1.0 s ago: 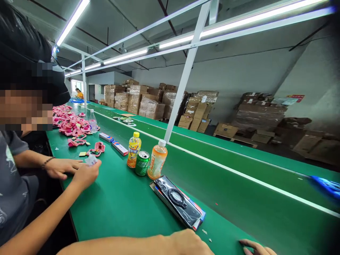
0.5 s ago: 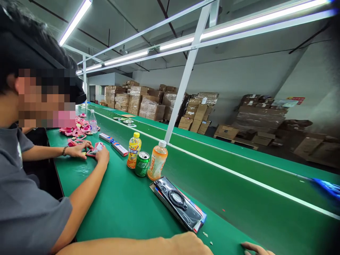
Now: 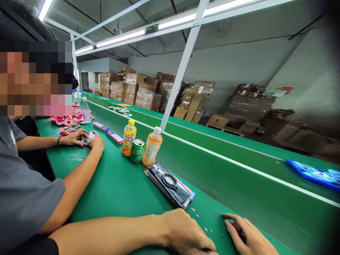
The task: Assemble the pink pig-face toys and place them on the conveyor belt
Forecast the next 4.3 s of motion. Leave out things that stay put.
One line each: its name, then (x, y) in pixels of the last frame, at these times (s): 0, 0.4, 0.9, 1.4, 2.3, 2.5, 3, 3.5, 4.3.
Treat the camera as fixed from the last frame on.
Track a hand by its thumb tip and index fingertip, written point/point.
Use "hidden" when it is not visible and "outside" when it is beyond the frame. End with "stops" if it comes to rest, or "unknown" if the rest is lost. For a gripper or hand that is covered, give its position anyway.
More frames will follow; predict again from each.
pink pig-face toy camera: (85, 140) (85, 140) (85, 140) (85, 140) (85, 140) (118, 164) (154, 244) outside outside
small silver battery: (78, 143) (78, 143) (78, 143) (78, 143) (78, 143) (88, 155) (128, 203) (142, 229) (134, 223)
left hand: outside/(203, 253) outside/(204, 247) (212, 252)/(206, 247) outside/(200, 251) (165, 188)/(160, 186) (124, 167)/(118, 156) outside/(152, 214) (133, 238)/(136, 233) (125, 220)/(127, 232)

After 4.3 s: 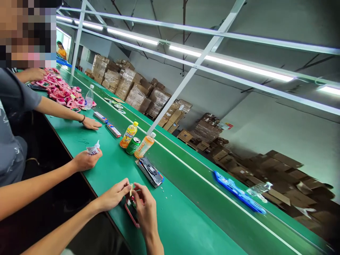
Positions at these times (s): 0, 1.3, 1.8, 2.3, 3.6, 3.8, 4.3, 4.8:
pink pig-face toy camera: (131, 211) (131, 211) (131, 211) (131, 211) (131, 211) (131, 211) (131, 211) (136, 205)
small silver battery: (131, 189) (126, 187) (131, 195) (138, 203) (129, 211) (128, 212) (129, 212) (132, 214)
left hand: (133, 184)/(129, 192) (132, 190)/(135, 182) unknown
right hand: (133, 190)/(130, 186) (133, 198)/(124, 191) unknown

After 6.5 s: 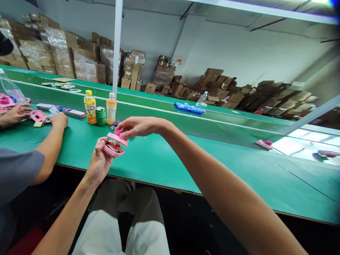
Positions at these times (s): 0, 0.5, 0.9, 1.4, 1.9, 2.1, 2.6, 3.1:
pink pig-face toy camera: (115, 144) (117, 144) (116, 140) (122, 140) (129, 143) (130, 145) (135, 147) (144, 146)
left hand: (105, 137)/(107, 141) (109, 136)/(116, 136) (109, 133)/(114, 130) (114, 135)/(113, 130) (114, 134)/(120, 137) (105, 139)/(122, 138) (110, 141)/(130, 141) (112, 143)/(117, 147)
right hand: (120, 139)/(116, 140) (126, 139)/(114, 140) (123, 133)/(120, 130) (121, 143)/(124, 140) (133, 149)/(133, 152) (137, 149)/(145, 148) (143, 146)/(145, 152) (153, 142)/(148, 147)

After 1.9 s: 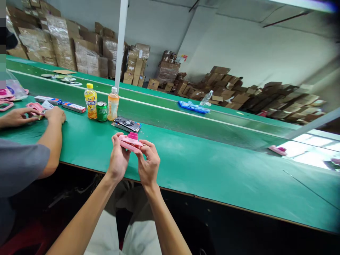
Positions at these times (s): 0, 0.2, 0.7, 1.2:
pink pig-face toy camera: (131, 142) (132, 144) (137, 147) (147, 146)
left hand: (115, 132)/(122, 135) (106, 137)/(124, 136) (111, 139)/(132, 139) (113, 141)/(117, 145)
right hand: (136, 149)/(135, 151) (140, 149)/(147, 147) (146, 146)/(147, 152) (157, 142)/(151, 146)

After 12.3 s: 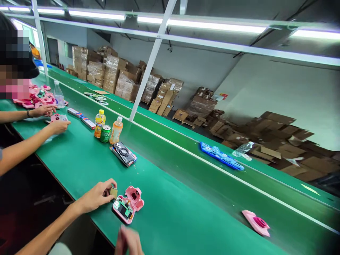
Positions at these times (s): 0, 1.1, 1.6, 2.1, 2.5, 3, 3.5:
small silver battery: (113, 192) (108, 184) (108, 177) (118, 196) (117, 196) (117, 201) (116, 201)
yellow adhesive backing paper: (114, 192) (107, 188) hidden outside hidden hidden hidden
left hand: (115, 196)/(117, 191) (113, 181)/(112, 171) (110, 181)/(110, 171) (115, 197)/(118, 192) (114, 199)/(117, 195) (115, 204)/(117, 196) (114, 194)/(116, 198)

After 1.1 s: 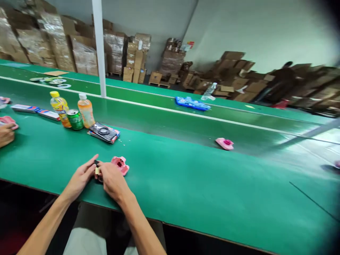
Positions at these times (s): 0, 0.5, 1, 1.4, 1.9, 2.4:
small silver battery: (97, 168) (95, 162) (108, 174) (106, 174) (109, 179) (109, 178)
yellow adhesive backing paper: (97, 171) outside outside hidden hidden hidden
left hand: (99, 164)/(99, 154) (97, 165)/(96, 156) (105, 177)/(108, 171) (104, 179)/(107, 174) (107, 182)/(108, 174) (105, 174)/(109, 176)
right hand: (102, 173)/(96, 173) outside outside outside (110, 180)/(108, 181) (113, 181)/(106, 180)

